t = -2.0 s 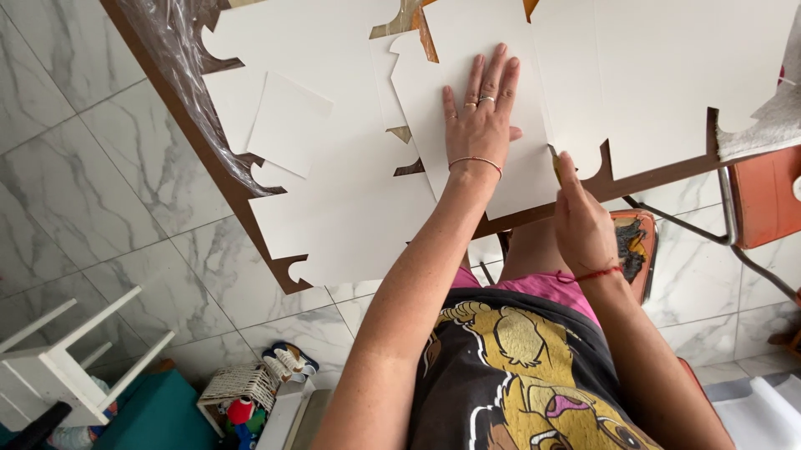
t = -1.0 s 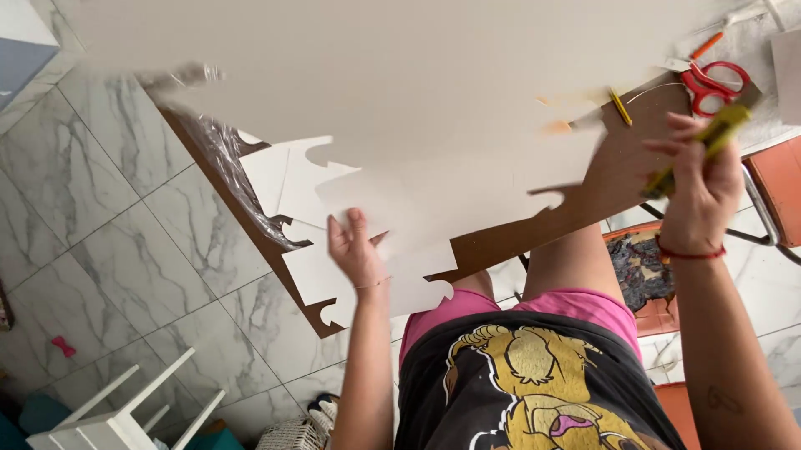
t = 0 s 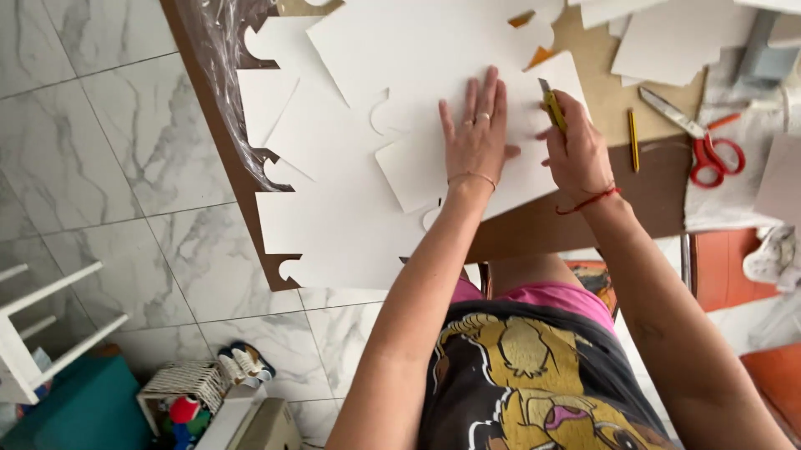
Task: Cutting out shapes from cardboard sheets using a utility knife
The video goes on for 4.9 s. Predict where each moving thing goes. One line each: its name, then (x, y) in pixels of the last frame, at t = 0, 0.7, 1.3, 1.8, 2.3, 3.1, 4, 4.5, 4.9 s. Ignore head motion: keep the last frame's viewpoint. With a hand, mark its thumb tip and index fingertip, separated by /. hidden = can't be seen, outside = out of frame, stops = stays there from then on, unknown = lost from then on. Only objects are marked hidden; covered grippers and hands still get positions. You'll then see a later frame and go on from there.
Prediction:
yellow utility knife: (554, 111) (527, 105) (528, 118) (538, 141) (546, 161) (603, 179) (598, 103) (517, 95) (516, 94)
white cardboard box template: (444, 81) (439, 87) (439, 87) (439, 87) (439, 87) (451, 86) (432, 139) (427, 149) (427, 149)
left hand: (515, 151)/(500, 82) (515, 150)/(498, 82) (515, 149)/(496, 82) (516, 147)/(497, 82) (518, 150)/(499, 81) outside (316, 201)/(300, 192) (502, 156)/(492, 87) (498, 163)/(489, 89)
right hand: (559, 132)/(552, 96) (539, 122)/(532, 87) (542, 140)/(532, 104) (551, 163)/(541, 131) (558, 185)/(550, 152) (591, 189)/(589, 183) (586, 119)/(584, 117) (528, 119)/(517, 78) (527, 118)/(518, 82)

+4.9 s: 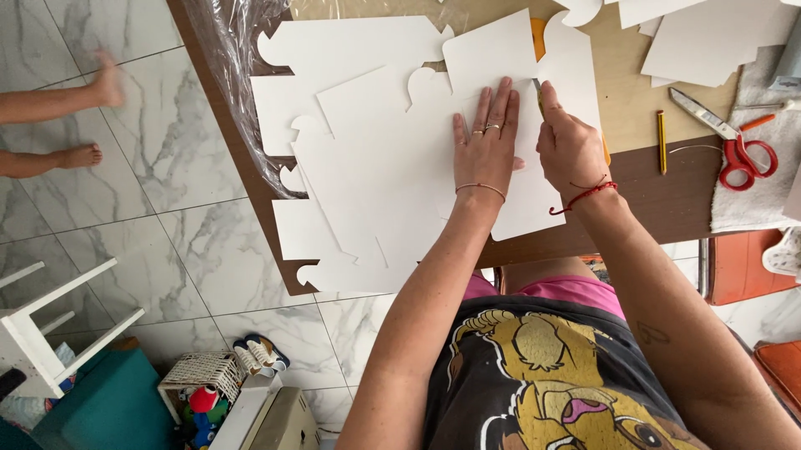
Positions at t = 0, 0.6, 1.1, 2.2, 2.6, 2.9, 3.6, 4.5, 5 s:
yellow utility knife: (541, 100) (544, 128) (551, 156) (625, 185) (625, 130) (603, 147) (610, 226) (558, 161) (553, 161)
white cardboard box template: (446, 156) (446, 156) (446, 156) (455, 160) (454, 159) (447, 167) (446, 120) (528, 95) (528, 95)
left hand: (519, 167)/(512, 94) (515, 161)/(511, 94) (517, 161)/(513, 94) (498, 163)/(486, 133) (507, 148)/(487, 138) (494, 157)/(460, 142) (495, 144)/(488, 140) (517, 157)/(510, 143) (507, 153)/(506, 147)
right hand: (552, 125)/(544, 88) (555, 152)/(544, 113) (561, 181)/(552, 146) (607, 203)/(614, 196) (599, 159)/(618, 142) (588, 174)/(601, 174) (602, 237)/(609, 238) (584, 174)/(555, 153) (575, 172)/(547, 154)

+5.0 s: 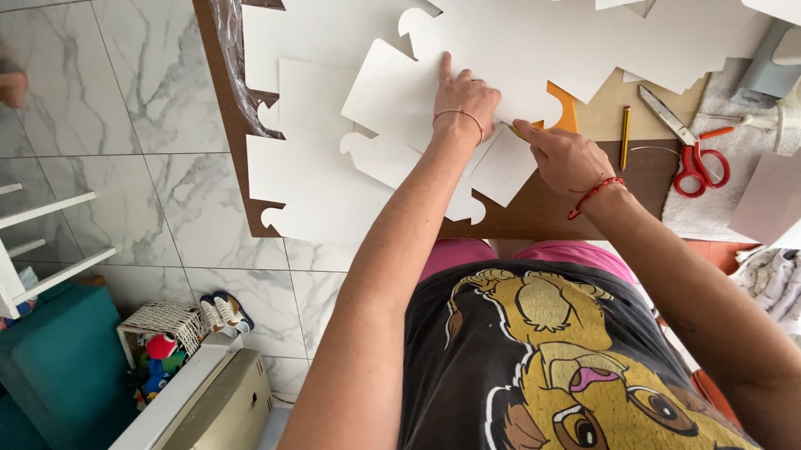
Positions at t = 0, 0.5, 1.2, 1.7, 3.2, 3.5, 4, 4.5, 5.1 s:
yellow utility knife: (522, 132) (525, 133) (533, 137) (588, 102) (534, 86) (543, 70) (546, 64) (547, 62) (531, 79)
white cardboard box template: (507, 65) (507, 65) (507, 65) (460, 76) (428, 125) stops
white cardboard rectangle: hidden hidden hidden (470, 140) (489, 110) (489, 110) hidden hidden hidden
left hand: (481, 120)/(481, 115) (477, 114)/(485, 112) (489, 125)/(481, 122) (498, 115)/(479, 113) (487, 108)/(477, 59) (489, 107)/(479, 56) (513, 82)/(500, 72) (511, 74)/(504, 72) (511, 75)/(505, 73)
right hand: (540, 145)/(517, 126) (543, 148)/(520, 128) (550, 151)/(530, 130) (568, 115)/(581, 97) (536, 105)/(540, 62) (542, 88)/(547, 50) (538, 73)/(537, 35) (547, 80)/(551, 40) (529, 100)/(531, 61)

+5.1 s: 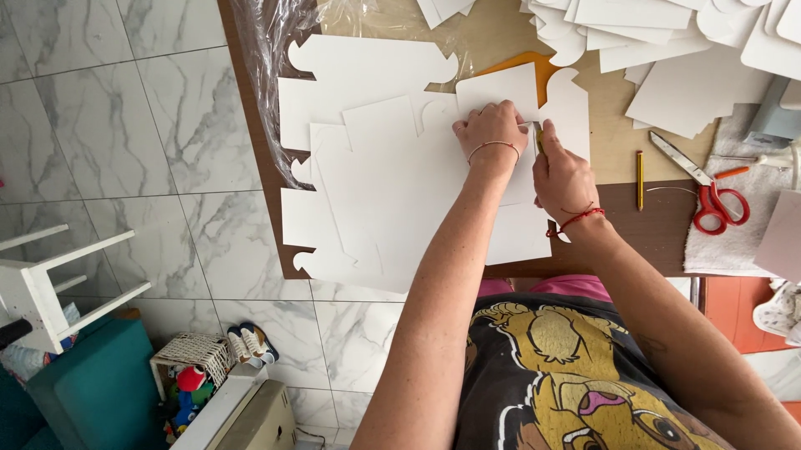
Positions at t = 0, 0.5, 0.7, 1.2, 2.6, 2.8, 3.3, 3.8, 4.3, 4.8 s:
yellow utility knife: (541, 139) (538, 141) (546, 148) (561, 96) (608, 144) (570, 157) (640, 138) (611, 181) (632, 134) (637, 97)
white cardboard box template: (446, 181) (446, 181) (446, 181) (446, 181) (445, 151) (446, 156) (446, 153) (464, 162) (483, 155) (497, 166)
white cardboard rectangle: hidden hidden hidden (510, 161) hidden hidden (482, 114) (484, 128) (499, 124) (497, 127)
left hand: (522, 129)/(516, 127) (522, 128)/(516, 128) (520, 129)/(516, 127) (520, 131)/(518, 130) (528, 236)/(527, 167) (522, 237)/(522, 169) (438, 137)/(446, 134) (429, 131)/(440, 133) (472, 120)/(461, 115) (469, 125)/(458, 132)
right hand: (540, 158)/(539, 123) (533, 161)/(535, 127) (539, 166)/(538, 135) (536, 117)/(564, 105) (592, 151)/(601, 145) (554, 164)/(561, 169) (617, 140)/(618, 144) (604, 156)/(591, 167) (601, 153)/(608, 139) (613, 116)/(626, 104)

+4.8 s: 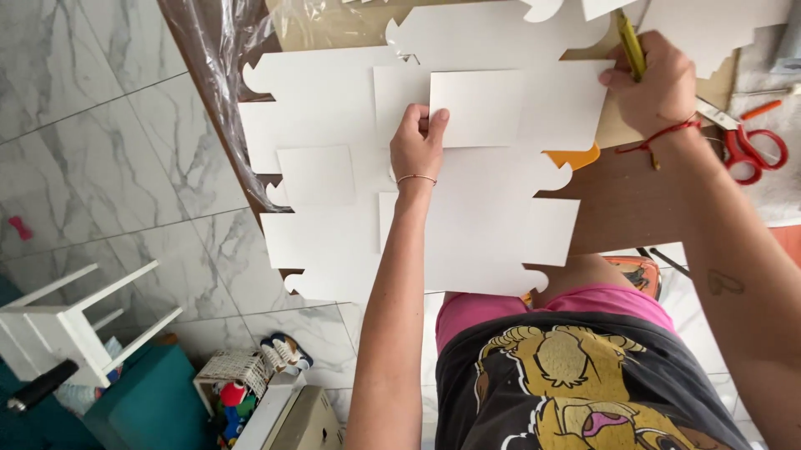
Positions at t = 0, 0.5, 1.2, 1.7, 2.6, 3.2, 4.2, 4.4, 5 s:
yellow utility knife: (631, 48) (625, 87) (527, 102) (523, 101) (525, 105) (566, 60) (615, 108) (661, 171) outside
white cardboard box template: (486, 150) (483, 155) (483, 155) (483, 155) (483, 155) (486, 157) (465, 185) (473, 208) outside
white cardboard rectangle: (476, 109) (476, 112) (479, 110) (479, 110) (479, 110) (478, 109) (378, 217) (363, 214) (413, 209)
left hand: (443, 112)/(434, 121) (443, 113)/(436, 123) (460, 108)/(440, 66) (463, 109)/(440, 67) (463, 110)/(438, 68) (445, 104)/(434, 122) (346, 220)/(351, 220) (336, 222)/(344, 223) (372, 229)/(384, 237)
right hand: (606, 74)/(619, 58) (623, 105)/(618, 111) (528, 131)/(538, 83) (528, 132)/(536, 82) (540, 138)/(522, 106) (536, 85)/(566, 75) (572, 149)/(595, 163) (604, 199)/(608, 197) outside

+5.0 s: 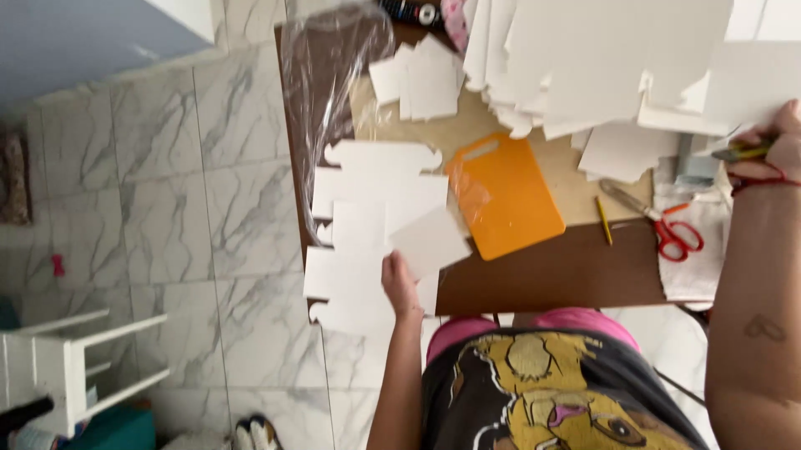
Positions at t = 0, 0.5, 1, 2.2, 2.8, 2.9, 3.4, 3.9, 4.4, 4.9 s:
yellow utility knife: (748, 153) (608, 240) (624, 250) (601, 251) (613, 249) (612, 248) (611, 264) stops
white cardboard rectangle: (429, 243) (490, 241) (549, 237) (636, 186) stops
white cardboard box template: (376, 238) (376, 238) (376, 238) (379, 230) (385, 224) (387, 226) (383, 228) (383, 228) (383, 228) (434, 216)
yellow and black pencil: (605, 220) (605, 220) (605, 220) (605, 220) (605, 220) (605, 220) (605, 220) (606, 213) (589, 202) hidden
left hand: (397, 254)/(405, 263) (445, 249)/(454, 256) (463, 263)/(471, 260) (411, 346)/(398, 303) (440, 325)/(414, 285) (452, 311)/(422, 274) (458, 295)/(436, 263) (456, 293)/(425, 261) (435, 290)/(427, 258) (490, 292)/(501, 263)
right hand: (800, 102)/(766, 134) (572, 232)/(577, 247) (592, 253)/(595, 246) (609, 267)/(609, 237) (606, 273)/(619, 225) (611, 269)/(619, 226) (635, 232)/(629, 221) (615, 224)/(613, 220) (596, 206)/(595, 204) (495, 234)/(504, 242)

